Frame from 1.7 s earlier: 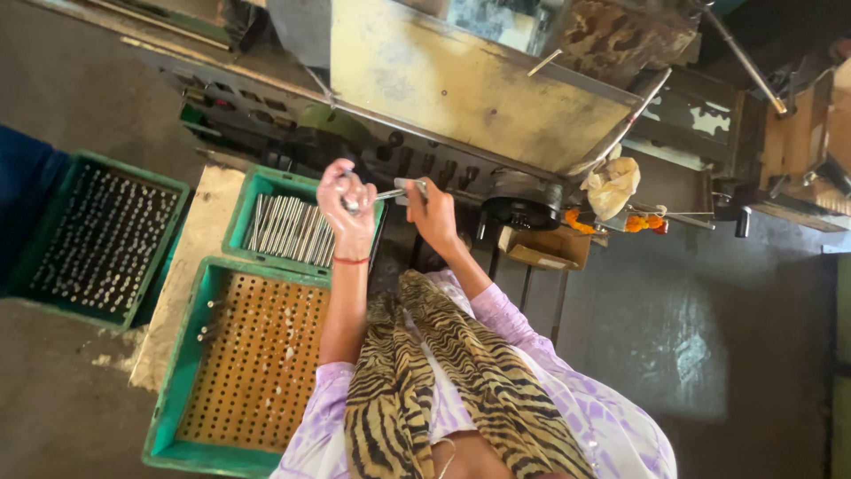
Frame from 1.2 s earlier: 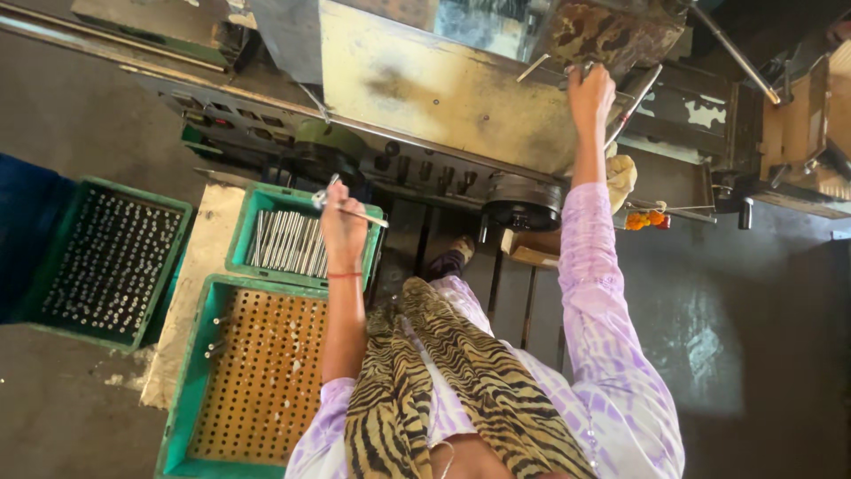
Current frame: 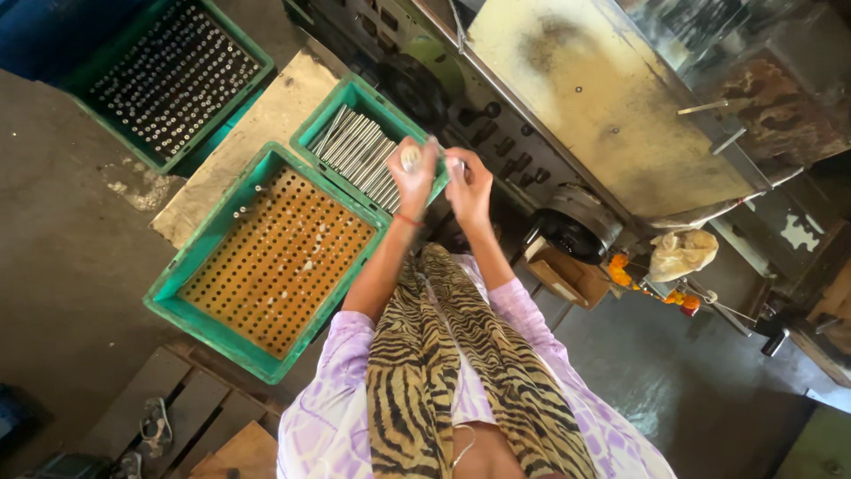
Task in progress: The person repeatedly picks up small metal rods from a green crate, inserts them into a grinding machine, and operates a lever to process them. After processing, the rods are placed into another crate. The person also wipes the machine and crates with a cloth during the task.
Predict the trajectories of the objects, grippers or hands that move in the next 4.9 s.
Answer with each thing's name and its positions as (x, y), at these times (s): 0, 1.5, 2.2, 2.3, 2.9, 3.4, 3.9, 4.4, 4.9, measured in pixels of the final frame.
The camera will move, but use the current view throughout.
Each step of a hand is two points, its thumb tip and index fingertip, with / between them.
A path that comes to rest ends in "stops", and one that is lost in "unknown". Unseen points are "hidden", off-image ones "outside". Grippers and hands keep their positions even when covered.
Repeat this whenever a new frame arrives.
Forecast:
ring-shaped steel clamp with screw: (415, 157) (530, 240) (516, 224) (513, 222) (503, 213) (496, 216) (486, 220) stops
left hand: (430, 139)/(427, 160) (395, 134)/(394, 131) (434, 188)/(439, 181) (427, 194)/(435, 181) (246, 209)/(246, 215) (243, 210)/(244, 212) (253, 208)/(246, 215) (277, 185)/(262, 192) (272, 178)/(269, 186)
right hand: (450, 151)/(444, 149) (546, 251)/(546, 247) (530, 235)/(531, 230) (526, 233)/(526, 228) (517, 223)/(518, 218) (509, 228)/(511, 221) (497, 229)/(499, 223) (501, 237)/(503, 230) (494, 236)/(497, 229)

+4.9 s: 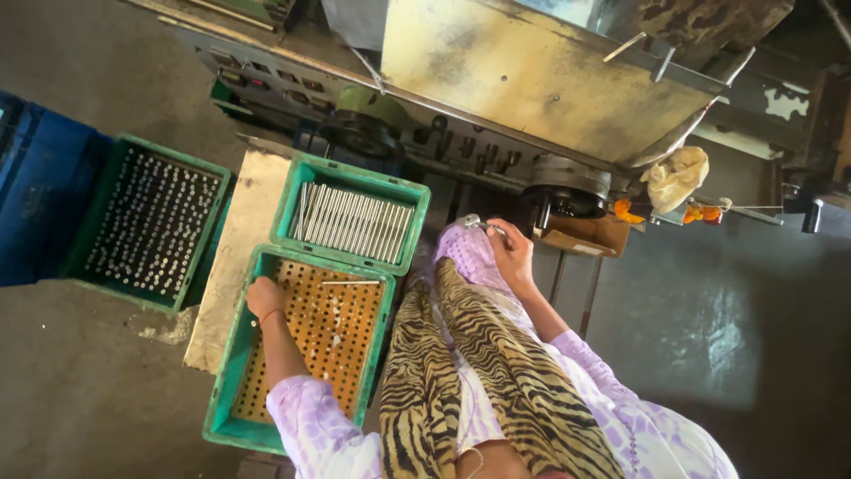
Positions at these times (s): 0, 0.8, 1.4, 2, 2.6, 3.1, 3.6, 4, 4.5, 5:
long steel machine lever: hidden outside outside outside outside (800, 58) (784, 74) (789, 71) (794, 69) (826, 62)
ring-shaped steel clamp with screw: (476, 222) (454, 197) (473, 209) (488, 163) (561, 118) outside outside outside outside outside
small steel rod: hidden (367, 245) (470, 214) (486, 162) (559, 116) (544, 4) outside outside outside outside
left hand: (268, 269)/(269, 277) (352, 221)/(349, 203) (481, 219)/(478, 197) (509, 168)/(499, 163) (587, 121)/(577, 114) outside outside outside outside outside
right hand: (490, 232)/(490, 224) (476, 207)/(474, 198) (496, 193)/(484, 200) (513, 182)/(518, 176) (585, 139)/(582, 127) (830, 66)/(841, 89) (829, 104)/(806, 131) (835, 103)/(814, 129) (824, 114)/(806, 139) (815, 138)/(825, 144)

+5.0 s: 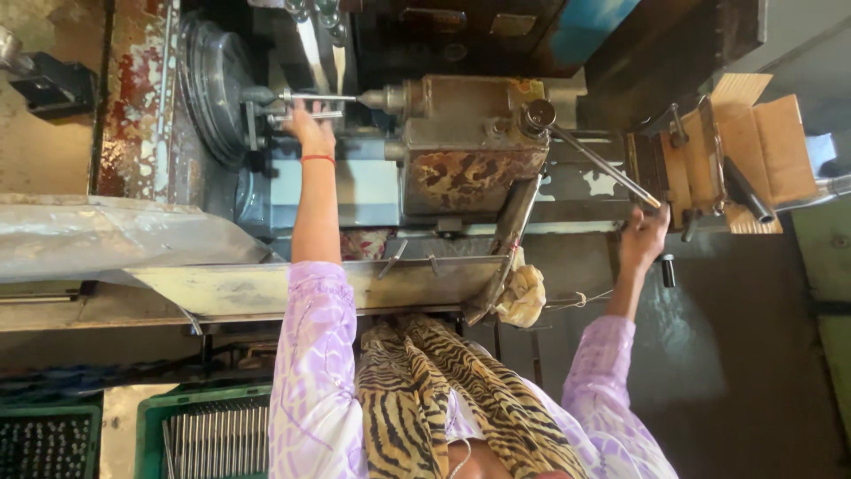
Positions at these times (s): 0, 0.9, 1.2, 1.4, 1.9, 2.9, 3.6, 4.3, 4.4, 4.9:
ring-shaped steel clamp with screw: (277, 120) (259, 332) (237, 402) (210, 445) outside (380, 380) (343, 387) (300, 415) (289, 423) (298, 427)
small steel rod: (312, 116) (260, 334) (240, 392) (216, 430) outside (165, 445) hidden hidden hidden hidden
left hand: (289, 79)/(284, 86) (293, 291)/(278, 298) (280, 323)/(280, 346) (263, 344)/(270, 371) (244, 368)/(256, 394) (218, 372)/(203, 353) (243, 438)/(260, 436) (281, 393)/(262, 369) (266, 379)/(264, 362) (294, 365)/(293, 325)
right hand: (642, 200)/(655, 199) (498, 291)/(493, 285) (314, 325)/(314, 338) (279, 344)/(279, 359) (255, 375)/(253, 372) (427, 337)/(430, 330) (389, 344)/(391, 334) (357, 351)/(358, 339) (351, 352)/(351, 339) (360, 351)/(357, 339)

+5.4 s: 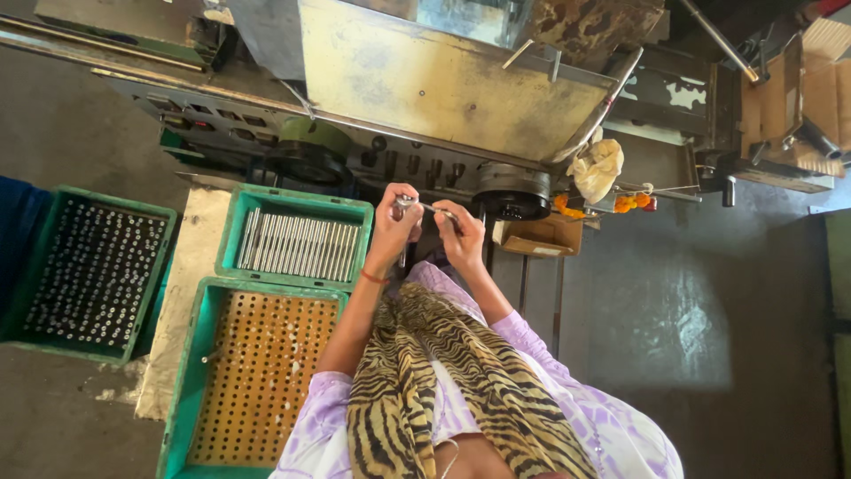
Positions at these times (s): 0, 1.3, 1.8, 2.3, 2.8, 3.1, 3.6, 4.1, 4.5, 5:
long steel machine lever: (721, 40) (721, 40) (721, 40) (721, 40) (721, 40) (721, 40) (721, 40) (688, 42) (683, 61) (683, 69)
ring-shaped steel clamp with screw: (408, 202) (430, 205) (431, 201) (437, 213) (428, 230) (380, 209) (300, 182) hidden hidden hidden
small steel rod: (403, 233) (431, 210) (423, 240) (436, 245) (428, 230) (377, 256) (338, 216) (469, 35) (467, 5) (458, 14)
left hand: (420, 205)/(415, 198) (454, 208)/(444, 202) (447, 203)/(443, 202) (458, 214)/(447, 211) (445, 225)/(437, 222) (373, 206)/(374, 205) (294, 175)/(302, 200) outside outside outside
right hand: (439, 211)/(437, 203) (457, 220)/(464, 215) (453, 225)/(462, 227) (479, 247)/(481, 245) (463, 256)/(461, 262) (445, 232)/(455, 235) (537, 160)/(542, 172) (715, 58)/(720, 68) (723, 72)/(722, 95) (734, 75)/(723, 106)

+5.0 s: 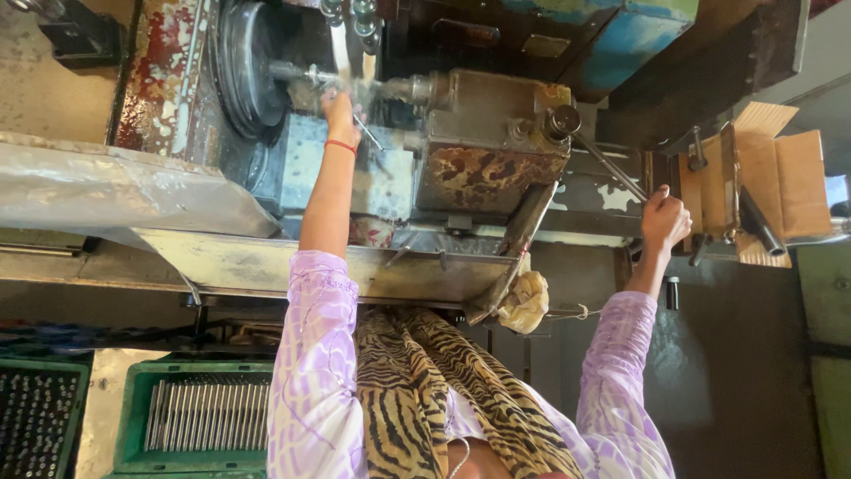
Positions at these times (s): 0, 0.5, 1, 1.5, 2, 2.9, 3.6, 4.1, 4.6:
long steel machine lever: (612, 169) (611, 168) (613, 167) (612, 167) (612, 169) (637, 169) hidden hidden hidden
ring-shaped steel clamp with screw: hidden hidden (328, 65) (329, 77) (311, 77) (306, 73) hidden hidden hidden
small steel rod: (346, 80) (353, 88) (360, 82) (350, 93) (332, 88) (296, 205) (202, 410) outside (163, 445)
small steel rod: (367, 132) (369, 118) (374, 82) (368, 92) (348, 83) (344, 77) hidden hidden hidden
left hand: (348, 72)/(331, 68) (350, 63)/(342, 62) (368, 59)/(347, 48) (358, 67)/(334, 60) (337, 61)/(306, 57) (341, 174)/(340, 192) (263, 325)/(262, 349) (231, 359)/(229, 384) (235, 354)/(238, 353)
right hand: (666, 171)/(660, 197) (666, 175)/(658, 197) (673, 174)/(665, 195) (674, 174)/(664, 196) (661, 182)/(653, 201) (537, 319)/(534, 318) (297, 323)/(294, 330) (233, 347)/(237, 363) (218, 355)/(218, 344)

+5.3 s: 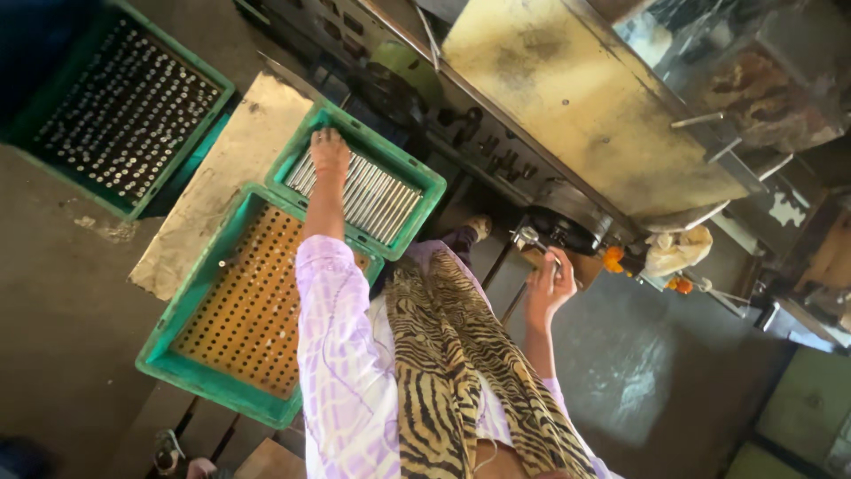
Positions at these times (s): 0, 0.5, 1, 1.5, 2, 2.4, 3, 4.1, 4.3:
left hand: (350, 138)/(341, 119) (409, 185)/(414, 176) (383, 191)/(386, 175) (228, 239)/(220, 246) (240, 236)/(232, 242) (229, 234)/(231, 243) (221, 248)/(218, 255) (628, 253)/(631, 245) (632, 254)/(638, 254)
right hand: (548, 254)/(548, 250) (526, 233)/(527, 226) (512, 230)/(513, 223) (504, 232)/(505, 225) (486, 231)/(488, 224) (487, 246)/(490, 239) (483, 251)/(486, 242) (604, 343)/(609, 338) (640, 348)/(643, 343)

